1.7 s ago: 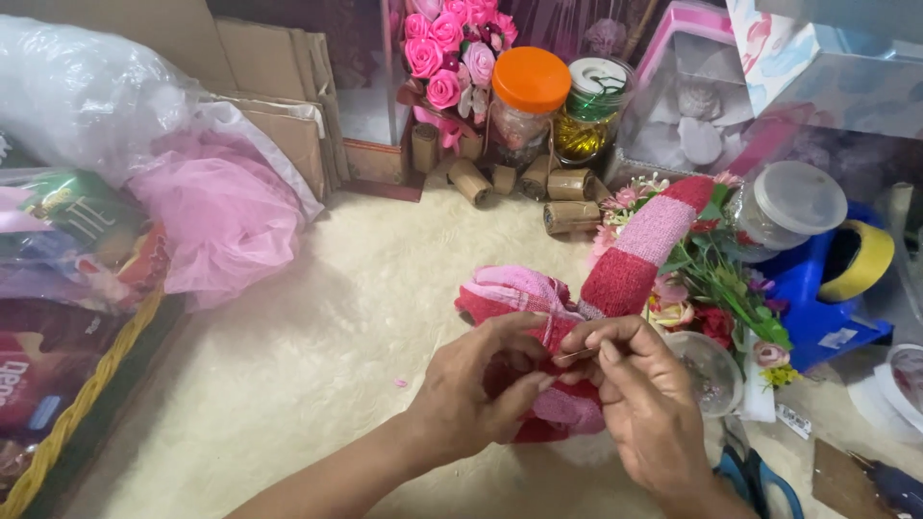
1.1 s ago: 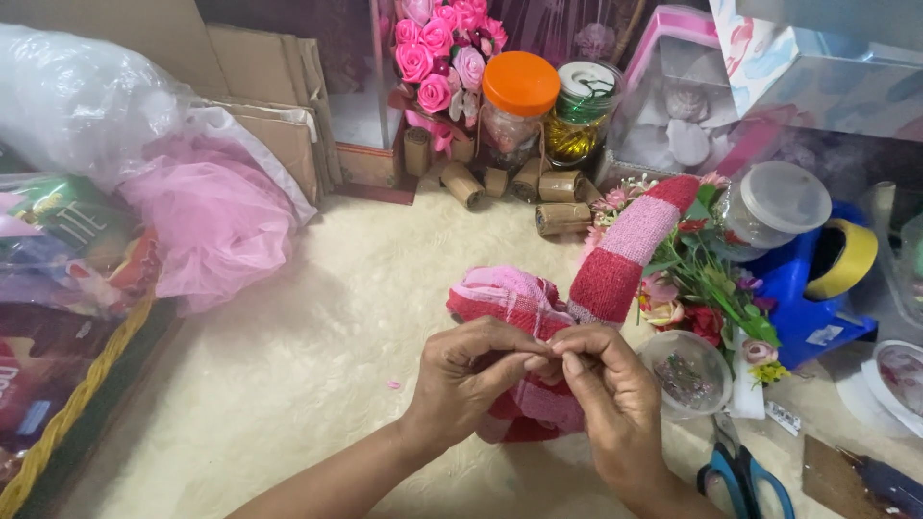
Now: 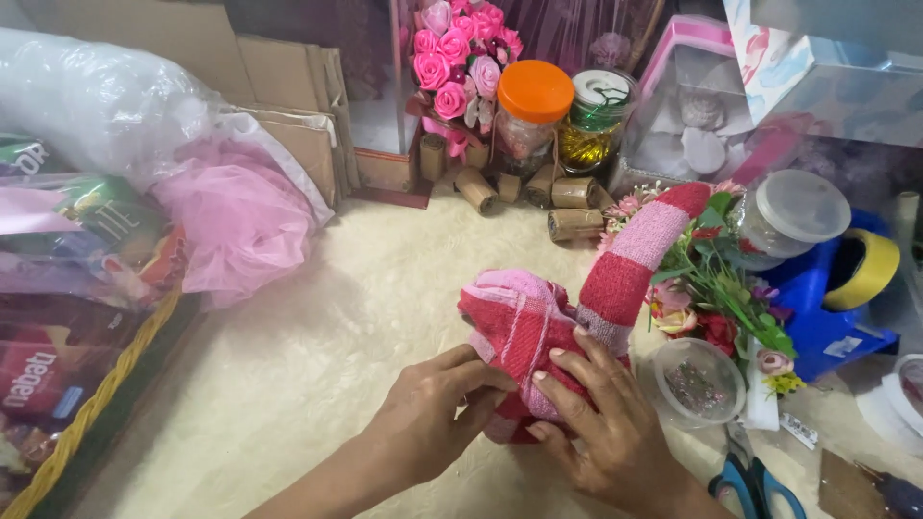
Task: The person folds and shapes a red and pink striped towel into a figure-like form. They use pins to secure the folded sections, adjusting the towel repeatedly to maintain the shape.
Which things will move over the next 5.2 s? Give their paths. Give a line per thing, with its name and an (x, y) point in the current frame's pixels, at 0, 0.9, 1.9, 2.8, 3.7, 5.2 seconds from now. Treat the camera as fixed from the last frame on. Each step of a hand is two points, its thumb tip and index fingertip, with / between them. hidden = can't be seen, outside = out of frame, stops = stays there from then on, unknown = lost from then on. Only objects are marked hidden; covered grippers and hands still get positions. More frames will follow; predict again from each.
left hand: (492, 390)/(511, 387) (495, 392)/(496, 401) (525, 398)/(526, 392) (533, 409)/(535, 393) (519, 410)/(533, 390) (492, 400)/(488, 400)

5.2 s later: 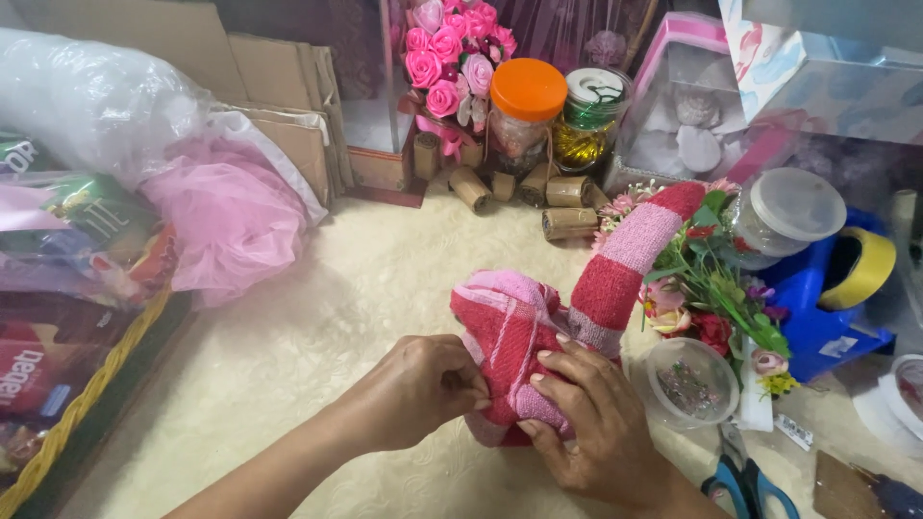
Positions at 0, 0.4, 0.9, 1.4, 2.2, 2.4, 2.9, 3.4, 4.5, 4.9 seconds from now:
left hand: (482, 401)/(477, 400) (485, 407)/(488, 405) (495, 408)/(489, 394) (486, 406)/(488, 406) (486, 417)/(483, 421) (487, 416)/(486, 409) (497, 416)/(486, 394) (502, 412)/(490, 391) (516, 413)/(491, 391) (509, 410)/(494, 393)
right hand: (527, 417)/(537, 382) (530, 424)/(550, 384) (533, 424)/(551, 395) (534, 428)/(550, 395) (541, 432)/(551, 402) (543, 431)/(549, 402) (542, 430)/(547, 404) (544, 428)/(548, 403) (551, 437)/(548, 422) (551, 438)/(546, 419)

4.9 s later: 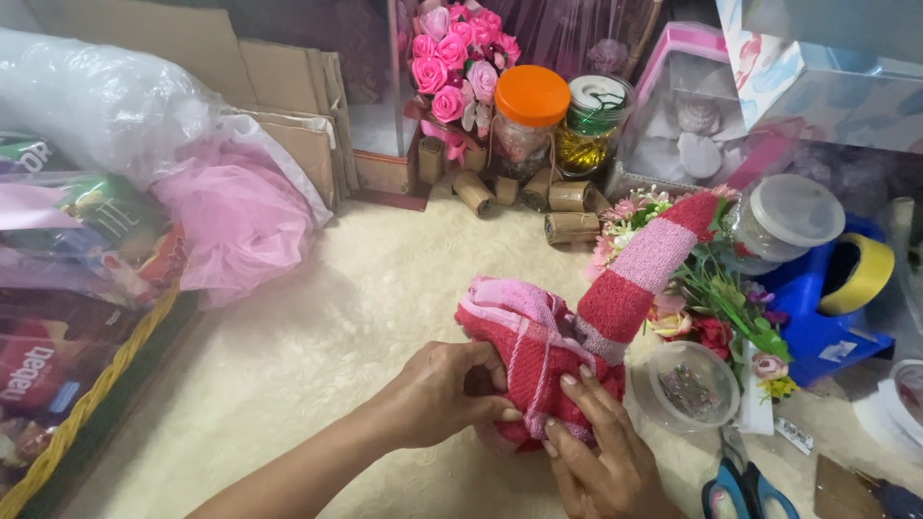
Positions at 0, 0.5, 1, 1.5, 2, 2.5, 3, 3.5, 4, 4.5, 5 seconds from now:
left hand: (511, 413)/(495, 395) (514, 404)/(493, 389) (521, 399)/(496, 377) (547, 380)/(516, 359) (542, 380)/(512, 360) (541, 401)/(524, 363) (533, 393)/(508, 370) (535, 390)/(517, 355) (535, 388)/(517, 356) (535, 387)/(517, 352) (536, 385)/(525, 347)
right hand: (553, 440)/(547, 421) (548, 438)/(546, 418) (576, 431)/(571, 396) (593, 434)/(593, 394) (561, 467)/(567, 451) (576, 465)/(582, 461) (576, 478)/(583, 445) (705, 395)/(694, 371) (726, 400)/(716, 394) (711, 385)/(715, 389) (712, 365)/(705, 373)

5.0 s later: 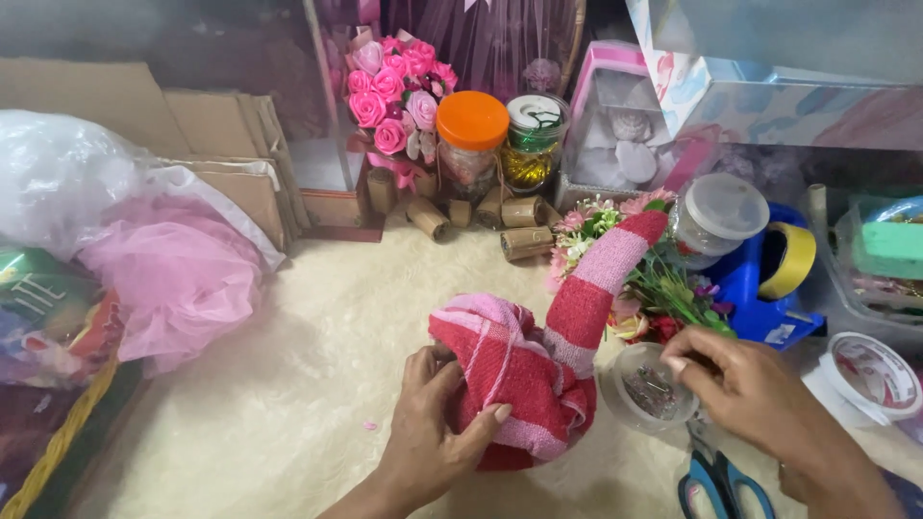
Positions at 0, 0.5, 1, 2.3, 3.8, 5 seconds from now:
small metal pin: (665, 365) (565, 377) (555, 384) (552, 392) hidden hidden
left hand: (505, 407)/(491, 369) (500, 390)/(468, 396) (516, 393)/(496, 356) (515, 399)/(478, 405) (513, 399)/(483, 399) (506, 415)/(467, 410)
right hand: (670, 361)/(665, 369) (581, 368)/(568, 379) (569, 376)/(557, 378) (570, 389)/(564, 395) (558, 393)/(557, 402) (557, 394)/(562, 399)

